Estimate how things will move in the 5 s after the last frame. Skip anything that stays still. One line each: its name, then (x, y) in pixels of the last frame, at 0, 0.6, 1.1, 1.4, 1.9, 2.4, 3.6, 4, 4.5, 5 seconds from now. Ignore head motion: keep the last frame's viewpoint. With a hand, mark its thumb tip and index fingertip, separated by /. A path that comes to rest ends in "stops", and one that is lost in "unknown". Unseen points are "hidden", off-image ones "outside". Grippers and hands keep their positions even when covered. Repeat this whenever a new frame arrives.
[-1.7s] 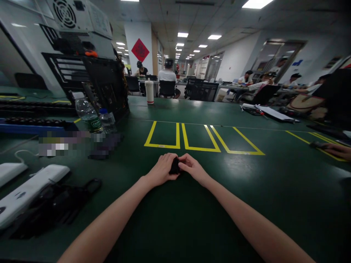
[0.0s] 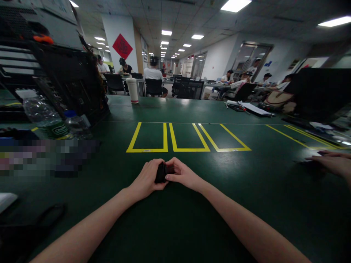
left hand: (165, 183)/(166, 164) (165, 182)/(165, 165) (164, 183)/(166, 164) (165, 184)/(167, 165) (166, 178)/(166, 160) (166, 177)/(168, 158) (161, 189)/(166, 167) stops
right hand: (167, 178)/(165, 168) (167, 180)/(165, 167) (166, 180)/(165, 167) (166, 171)/(164, 166) (166, 170)/(165, 163) (168, 164)/(165, 160) (164, 180)/(162, 173) (163, 180)/(161, 172) stops

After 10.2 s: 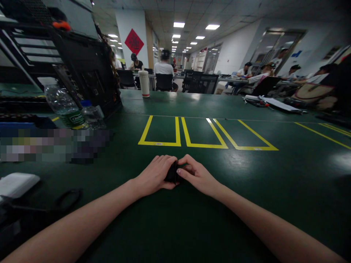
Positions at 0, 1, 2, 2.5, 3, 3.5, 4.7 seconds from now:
small black device: (173, 172) (173, 171) (173, 171) (172, 171) (172, 170) (173, 170) (167, 182)
left hand: (175, 184)/(179, 162) (175, 183)/(178, 162) (176, 183)/(178, 161) (177, 183)/(178, 162) (176, 183)/(178, 161) (177, 183)/(179, 160) (173, 196)/(173, 170)
right hand: (179, 172)/(178, 168) (178, 179)/(176, 167) (178, 173)/(176, 165) (180, 173)/(177, 165) (179, 180)/(179, 166) (177, 174)/(176, 165) (172, 185)/(169, 174)

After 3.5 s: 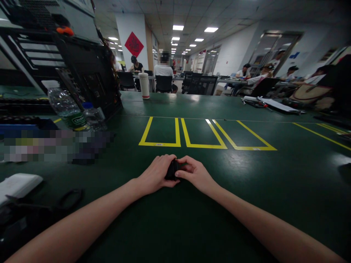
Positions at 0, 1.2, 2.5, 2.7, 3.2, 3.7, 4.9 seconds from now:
small black device: (173, 170) (167, 182) (165, 181) (165, 182) (165, 180) (169, 168) (168, 171)
left hand: (177, 183)/(178, 161) (173, 195)/(174, 170) (171, 193)/(172, 169) (171, 195)/(173, 170) (172, 192)/(172, 168) (174, 181)/(174, 159) (173, 183)/(175, 161)
right hand: (177, 174)/(176, 165) (172, 185)/(169, 173) (169, 188)/(167, 176) (171, 181)/(168, 177) (170, 186)/(169, 175) (173, 168)/(171, 162) (173, 176)/(172, 169)

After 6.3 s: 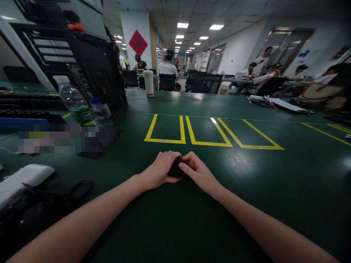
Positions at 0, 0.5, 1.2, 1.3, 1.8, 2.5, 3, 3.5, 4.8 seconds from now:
right hand: (181, 165)/(181, 164) (181, 168)/(181, 165) (182, 167)/(181, 164) (181, 166)/(181, 163) (181, 172)/(182, 164) (183, 166)/(183, 163) (181, 171)/(183, 163) (182, 169)/(182, 163) (181, 173)/(182, 164)

